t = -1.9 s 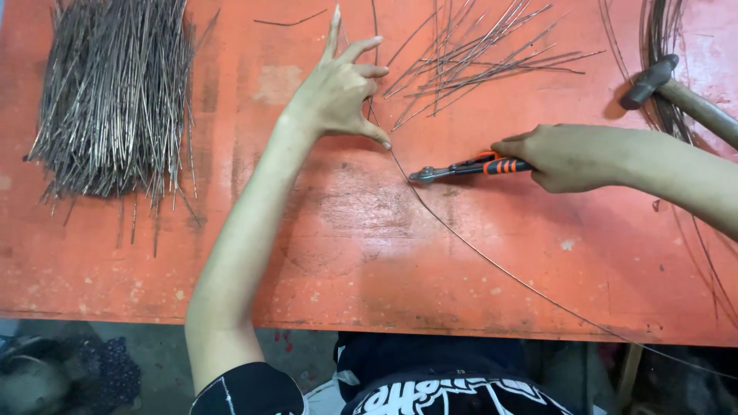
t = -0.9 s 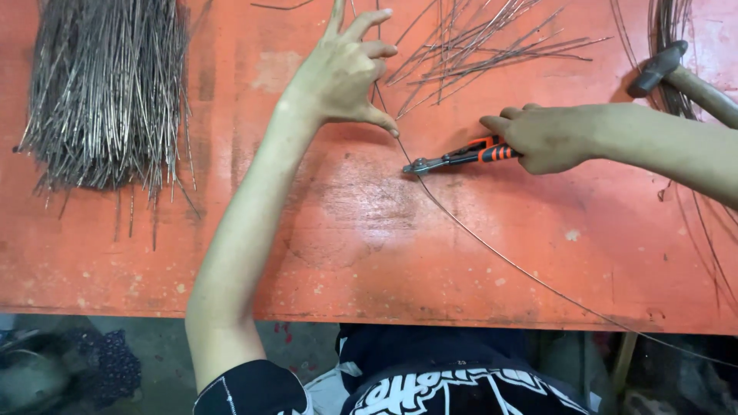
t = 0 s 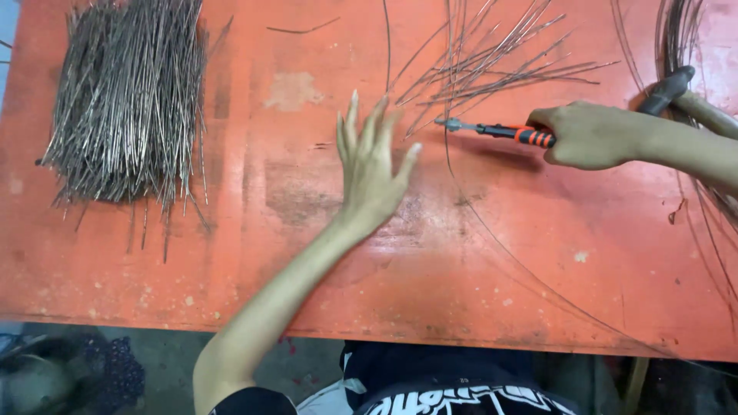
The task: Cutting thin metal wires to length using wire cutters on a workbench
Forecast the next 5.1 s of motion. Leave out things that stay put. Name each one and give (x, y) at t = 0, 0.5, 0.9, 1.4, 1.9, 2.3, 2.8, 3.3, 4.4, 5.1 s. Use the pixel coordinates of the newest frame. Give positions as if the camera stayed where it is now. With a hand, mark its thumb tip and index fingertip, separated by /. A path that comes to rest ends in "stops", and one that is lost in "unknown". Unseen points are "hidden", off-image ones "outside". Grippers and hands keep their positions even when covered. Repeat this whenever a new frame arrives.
orange and black wire cutters: (507, 131) (492, 154) (487, 157) (478, 143) (497, 142) stops
long thin metal wire: (496, 240) (486, 267) (484, 268) (484, 252) (546, 276) (526, 203) (595, 248) (672, 268) outside outside
left hand: (418, 144)/(401, 108) (437, 167)/(431, 167) (425, 168)/(419, 165) (421, 158)/(403, 167) (454, 120)/(431, 133) (492, 194)/(484, 162) (552, 184)/(539, 175) (634, 220)/(627, 212) outside/(737, 289) outside
right hand: (558, 155)/(552, 146) (532, 182)/(526, 180) (520, 190)/(528, 188) (481, 175)/(509, 123) (451, 221)/(455, 180) (504, 195)/(500, 173) (558, 208)/(552, 186) (685, 282)/(689, 308) outside outside

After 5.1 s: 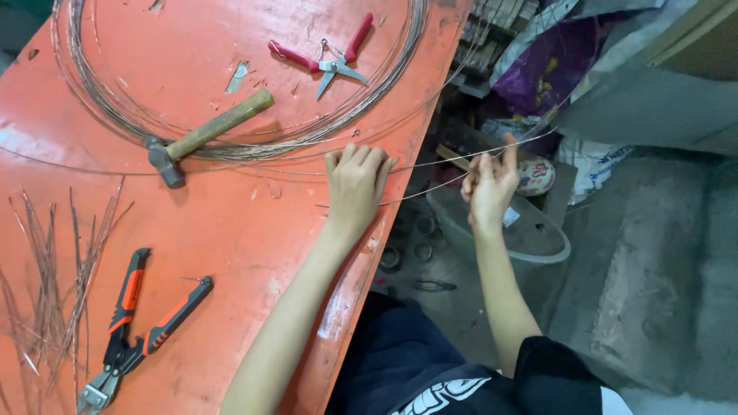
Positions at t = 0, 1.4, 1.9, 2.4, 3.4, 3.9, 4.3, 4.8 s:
long thin metal wire: (461, 176) (424, 117) (410, 109) (386, 99) (321, 124) (327, 112) stops
left hand: (395, 161)/(383, 168) (356, 152)/(355, 136) (363, 144)/(353, 125) (359, 157)/(360, 132) (218, 231)/(205, 221) (294, 177)/(289, 177) (288, 177)/(288, 181) (266, 175)/(272, 183)
right hand: (486, 155)/(508, 135) (434, 104)/(456, 88) (421, 91)/(431, 66) (396, 86)/(404, 66) (337, 116)/(349, 110) (334, 106)/(348, 104) (338, 110)/(351, 108) (337, 112)/(350, 109)

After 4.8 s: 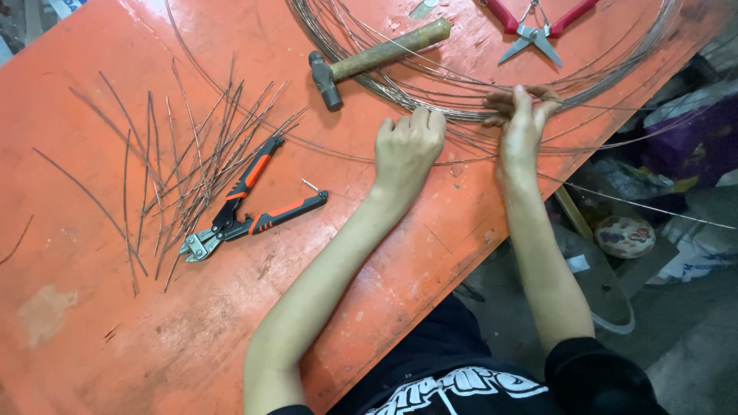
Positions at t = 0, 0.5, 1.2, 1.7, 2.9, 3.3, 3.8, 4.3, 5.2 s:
long thin metal wire: (507, 89) (507, 93) (489, 106) (463, 93) (448, 65) (456, 45) (468, 47) (487, 121) (548, 138)
wooden-handled hammer: (372, 59) (372, 59) (372, 59) (372, 59) (373, 62) (389, 45) (393, 73) stops
left hand: (427, 121)/(429, 132) (435, 118)/(434, 126) (450, 111)/(452, 121) (378, 168)/(363, 147) (417, 148)/(377, 136) (426, 138)/(402, 120) (416, 131)/(413, 125) (427, 118)/(423, 85) (416, 100)/(418, 93)
right hand: (521, 87)/(534, 89) (518, 93)/(533, 93) (456, 131)/(509, 75) (486, 85)/(469, 80) (395, 44)/(399, 45) (428, 15)/(427, 41) (445, 29)/(429, 19) (539, 98)/(528, 111) (649, 103)/(709, 86)

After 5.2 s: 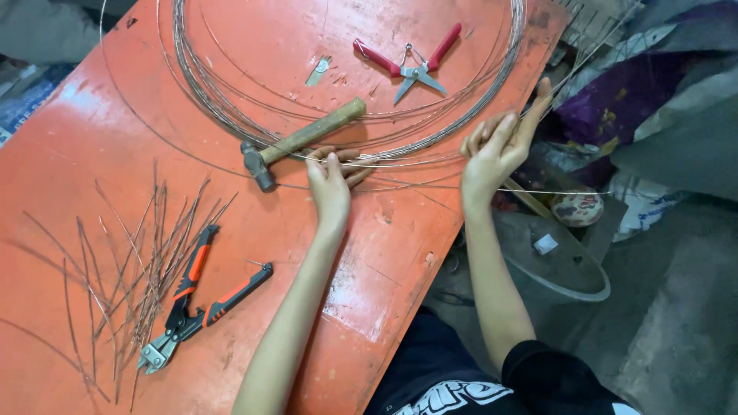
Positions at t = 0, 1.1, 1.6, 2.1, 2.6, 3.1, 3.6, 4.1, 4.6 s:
long thin metal wire: (450, 159) (445, 155) (450, 147) (460, 130) (460, 124) (456, 126) (452, 118) (452, 118) (455, 127)
left hand: (331, 155)/(331, 148) (432, 167)/(406, 115) (396, 162)/(393, 145) (398, 151)/(392, 153) (399, 153)/(391, 156) (399, 156)/(391, 158) (400, 160)/(391, 163) (399, 160)/(388, 162) (383, 168)/(374, 144)
right hand: (515, 112)/(554, 88) (482, 129)/(499, 117) (485, 124)/(485, 117) (487, 84)/(519, 55) (483, 91)/(499, 63) (481, 95)/(503, 64) (478, 83)/(507, 51) (478, 89)/(501, 55) (499, 103)/(536, 86)

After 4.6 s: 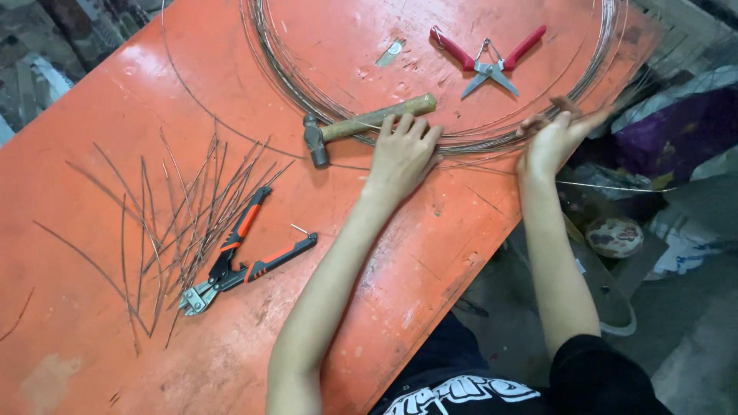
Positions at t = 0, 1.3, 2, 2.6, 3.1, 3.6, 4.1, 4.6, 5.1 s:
long thin metal wire: (519, 131) (454, 107) (438, 87) (435, 115) (444, 116) (448, 131) (431, 137) (438, 114) (436, 119)
wooden-handled hammer: (364, 123) (364, 123) (378, 110) (373, 116) (368, 130) (366, 141) (366, 141) (366, 141) (370, 154)
left hand: (438, 160)/(436, 134) (409, 123)/(395, 117) (382, 107)/(372, 112) (393, 147)/(364, 156) (421, 130)/(416, 138) (396, 167)/(402, 160) (394, 172)/(399, 169) (387, 167)/(365, 172) (397, 165)/(373, 149)
right hand: (568, 114)/(612, 102) (501, 76)/(528, 65) (461, 61)/(486, 45) (481, 59)/(519, 19) (474, 76)/(513, 42) (501, 71)/(488, 72) (456, 91)/(449, 91) (490, 4)/outside (481, 12)/outside

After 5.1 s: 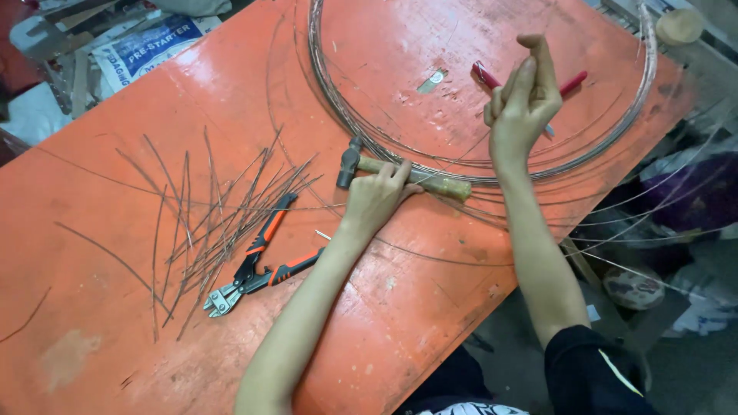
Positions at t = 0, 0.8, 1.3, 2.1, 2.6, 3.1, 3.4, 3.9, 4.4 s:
long thin metal wire: (470, 150) (463, 151) (460, 155) (462, 156) (461, 157) (465, 153) (468, 147) (456, 147) (446, 158)
left hand: (424, 189)/(403, 171) (424, 187)/(401, 169) (424, 186)/(400, 170) (425, 187)/(399, 169) (425, 187)/(399, 166) (426, 188)/(401, 165) (424, 180)/(400, 188) (411, 174)/(393, 174) (390, 157)/(374, 165)
right hand: (529, 57)/(516, 39) (511, 69)/(497, 59) (514, 75)/(503, 55) (516, 78)/(504, 55) (516, 82)/(506, 57) (529, 75)/(517, 58) (524, 89)/(525, 75) (487, 88)/(506, 54) (481, 78)/(495, 37)

